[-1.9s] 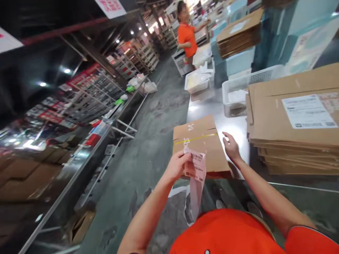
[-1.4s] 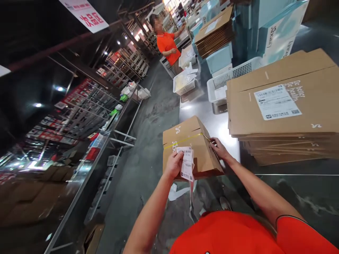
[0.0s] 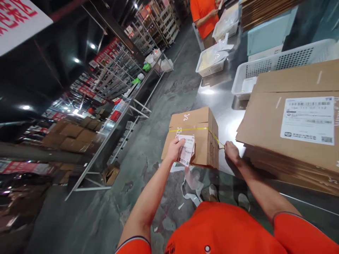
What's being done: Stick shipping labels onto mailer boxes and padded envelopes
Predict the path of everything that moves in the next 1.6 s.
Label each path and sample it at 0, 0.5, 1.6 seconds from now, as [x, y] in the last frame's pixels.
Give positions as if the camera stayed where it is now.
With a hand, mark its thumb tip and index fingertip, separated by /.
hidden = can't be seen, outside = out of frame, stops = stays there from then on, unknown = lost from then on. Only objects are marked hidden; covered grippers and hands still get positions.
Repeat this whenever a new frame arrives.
printed shipping label: [185, 150] [189, 151] [186, 137]
white label backing strip: [192, 180] [187, 181] [180, 181]
yellow plastic strap: [197, 129] [193, 130] [150, 135]
left hand: [186, 140]/[186, 142] [190, 142]/[191, 144] [174, 181]/[176, 190]
right hand: [223, 144]/[222, 146] [212, 132]/[215, 140] [183, 132]/[184, 120]

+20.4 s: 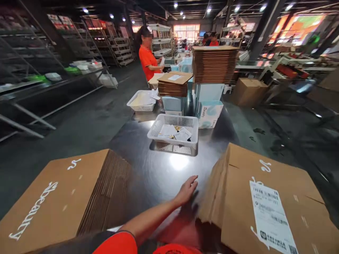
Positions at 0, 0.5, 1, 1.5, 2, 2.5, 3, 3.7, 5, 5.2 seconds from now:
white perforated plastic basket: [174, 131] [177, 127] [175, 138] [173, 141] stops
black and white pen: hidden hidden hidden hidden [171, 155] [179, 153] [186, 171] [183, 155] [175, 184] [175, 185]
small stack of barcode slips: hidden hidden hidden hidden hidden hidden hidden [153, 142] [151, 179] [151, 186]
loose white paper slip: hidden [182, 134] [182, 134] [178, 145] [169, 138] [168, 145] stops
left hand: [196, 179]/[199, 173] [176, 142]/[177, 140] [168, 151]/[171, 151] [172, 147]/[173, 149] [164, 141]/[165, 142] [159, 152]/[157, 149] [155, 152]/[155, 152] [151, 144]/[148, 143] unknown

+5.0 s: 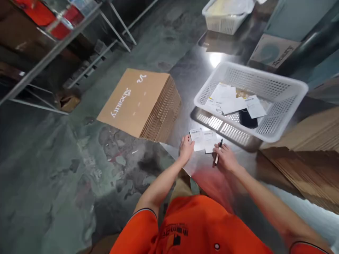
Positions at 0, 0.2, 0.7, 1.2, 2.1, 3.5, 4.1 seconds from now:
small stack of barcode slips: [198, 133] [195, 138] [195, 138] [195, 138] [195, 137] [194, 139] [186, 140]
right hand: [218, 154]/[213, 152] [219, 156]/[213, 150] [211, 148]/[212, 148] [208, 150]/[209, 151] [212, 148]/[213, 151] stops

